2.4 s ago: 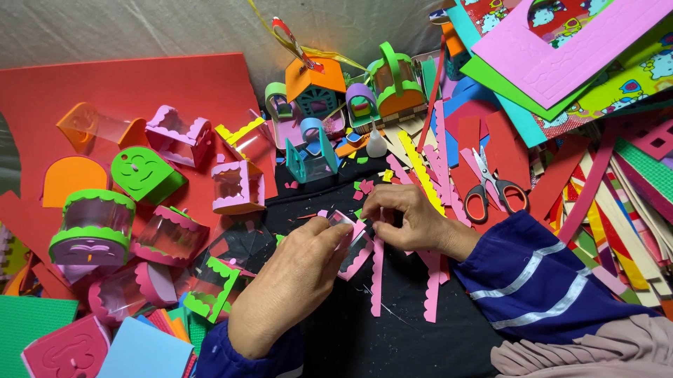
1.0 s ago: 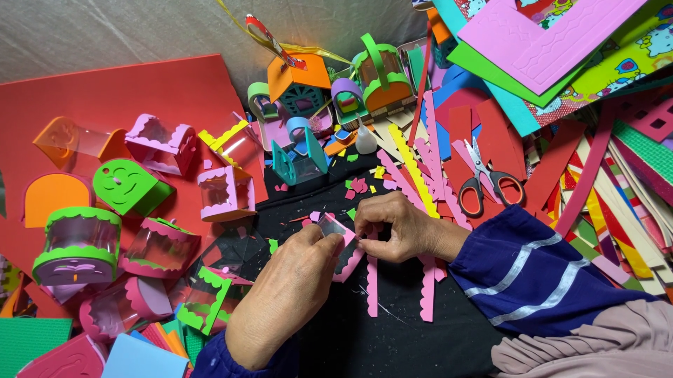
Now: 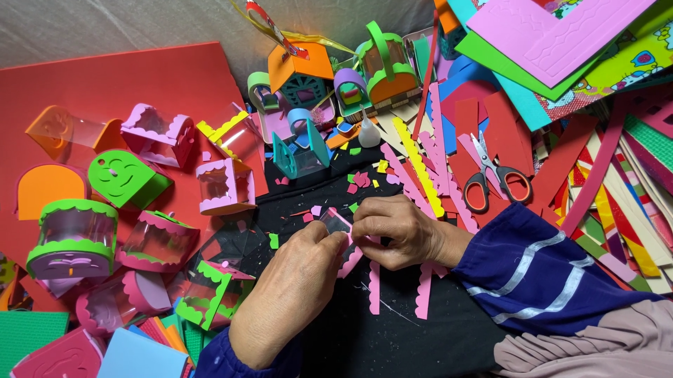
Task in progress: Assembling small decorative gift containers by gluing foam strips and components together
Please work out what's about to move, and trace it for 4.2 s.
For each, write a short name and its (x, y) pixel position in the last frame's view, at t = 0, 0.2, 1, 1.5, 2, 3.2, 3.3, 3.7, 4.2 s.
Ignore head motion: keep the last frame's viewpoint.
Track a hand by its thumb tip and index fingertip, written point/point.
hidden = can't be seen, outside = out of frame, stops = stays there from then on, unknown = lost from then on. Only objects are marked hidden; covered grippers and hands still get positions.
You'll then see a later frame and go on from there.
pink foam and clear plastic container: (343, 242) (342, 241) (333, 221) (335, 214) (334, 215) (334, 216) (337, 219) (340, 221) (336, 233)
left hand: (336, 254)/(337, 256) (336, 259)/(338, 253) (318, 244)/(304, 226) (320, 237)/(316, 228) (313, 234)/(311, 223) (303, 250)/(273, 220) (285, 243)/(259, 222) (293, 235)/(287, 239) (336, 251)/(295, 205)
right hand: (355, 235)/(355, 237) (354, 236)/(356, 236) (357, 215)/(357, 217) (358, 213)/(357, 216) (356, 218)/(353, 221) (355, 209)/(351, 215) (358, 207)/(355, 212) (361, 203)/(356, 206) (348, 228)/(345, 193)

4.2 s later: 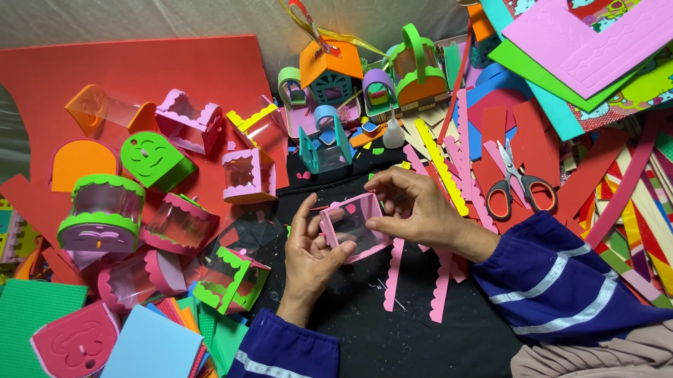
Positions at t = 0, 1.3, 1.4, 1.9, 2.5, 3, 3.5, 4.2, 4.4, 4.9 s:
pink foam and clear plastic container: (355, 228) (343, 231) (345, 229) (342, 229) (340, 219) (343, 217) (372, 197) (372, 197) (362, 208) (355, 218)
left hand: (355, 245)/(316, 198) (342, 265)/(315, 207) (339, 270)/(316, 209) (347, 272)/(319, 207) (347, 246)/(318, 219) (323, 256)/(314, 228) (310, 220)/(310, 216) (324, 221)/(324, 234) (351, 236)/(317, 209) (371, 258)/(312, 190)
right hand: (369, 223)/(369, 189) (376, 267)/(351, 177) (376, 256)/(356, 170) (375, 258)/(358, 172) (362, 230)/(358, 196) (393, 212)/(351, 191) (406, 155)/(399, 146) (398, 159)/(405, 178) (382, 181)/(372, 178) (423, 200)/(405, 196)

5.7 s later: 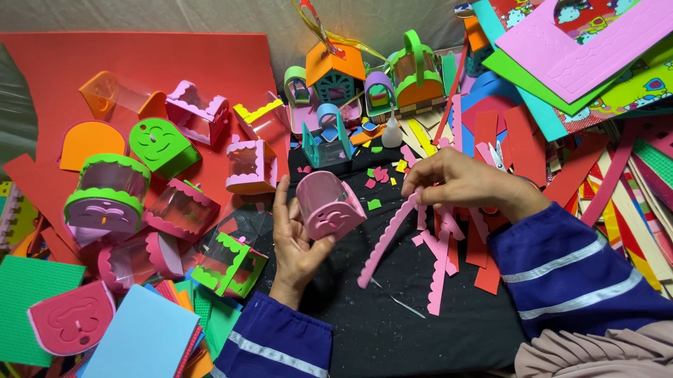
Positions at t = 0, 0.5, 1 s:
pink foam and clear plastic container: (329, 206) (349, 216) (350, 199)
pink scalloped foam strip: (387, 237) (392, 174) (370, 188)
left hand: (339, 241)/(287, 180) (348, 249)/(319, 180) (329, 218)/(327, 207)
right hand: (418, 198)/(407, 196) (451, 142)/(447, 134) (412, 163)/(405, 155)

